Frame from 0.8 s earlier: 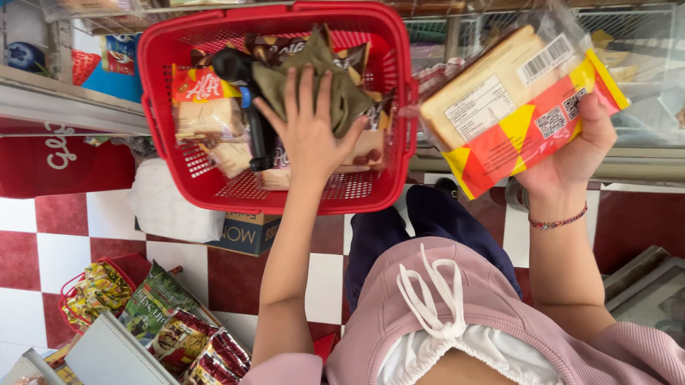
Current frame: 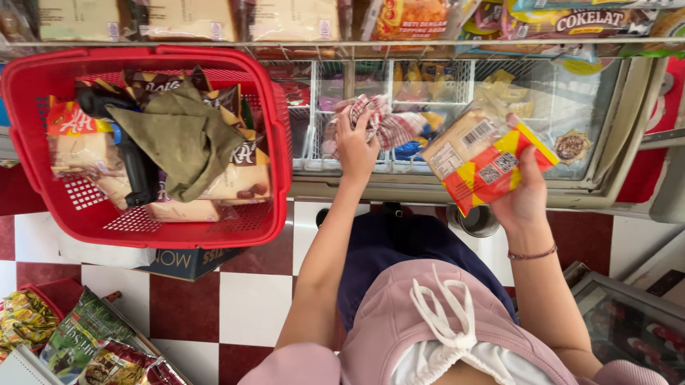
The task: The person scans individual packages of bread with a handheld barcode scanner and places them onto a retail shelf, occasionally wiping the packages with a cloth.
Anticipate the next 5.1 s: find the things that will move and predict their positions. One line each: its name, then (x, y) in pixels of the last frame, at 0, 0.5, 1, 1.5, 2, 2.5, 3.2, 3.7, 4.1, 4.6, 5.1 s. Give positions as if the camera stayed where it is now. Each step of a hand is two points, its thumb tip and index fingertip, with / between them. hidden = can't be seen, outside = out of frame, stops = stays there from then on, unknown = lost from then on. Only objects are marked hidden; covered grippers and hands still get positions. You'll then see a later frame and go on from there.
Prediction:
Aoka bread package with red and yellow wrapper: (487, 153) (466, 135) (473, 135) (435, 146) (432, 127) (431, 166) (418, 135) (472, 118) (442, 122) (256, 191) (248, 170)
red and white checked cloth: (377, 121) (438, 163) (403, 174) (338, 201) (425, 188) (395, 137) (420, 175) (361, 127) (343, 126) (297, 153) (297, 153)
left hand: (379, 134)/(375, 106) (466, 196)/(472, 160) (440, 211)/(424, 192) (400, 196)/(384, 171) (435, 234)/(444, 229) (427, 157)/(377, 118) (432, 183)/(411, 158) (382, 144)/(366, 115) (388, 140)/(369, 94) (257, 207)/(243, 160) (106, 183)/(124, 155)
right hand: (532, 145)/(509, 122) (481, 144)/(452, 119) (541, 117)/(499, 82) (480, 127)/(465, 103) (474, 106)/(439, 106) (458, 136)/(421, 131) (470, 134)/(428, 128) (565, 104)/(512, 72) (507, 128)/(474, 89) (278, 264)/(256, 186) (273, 185)/(268, 153)

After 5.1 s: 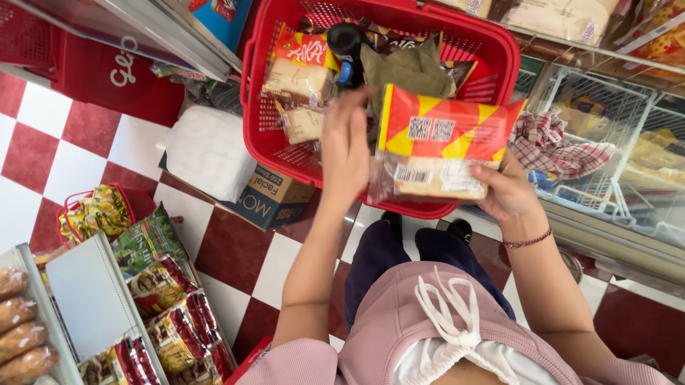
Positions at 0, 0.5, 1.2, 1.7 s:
Aoka bread package with red and yellow wrapper: (444, 148) (461, 124) (480, 113) (496, 118)
black handheld barcode scanner: (347, 66) (351, 70) (385, 187) (371, 140)
left hand: (357, 116)/(369, 97) (351, 106)/(329, 63) (380, 241)/(381, 222) (381, 184)/(374, 160)
right hand: (475, 169)/(467, 138) (478, 155)/(484, 125) (489, 146)/(502, 119) (498, 150)/(510, 125)

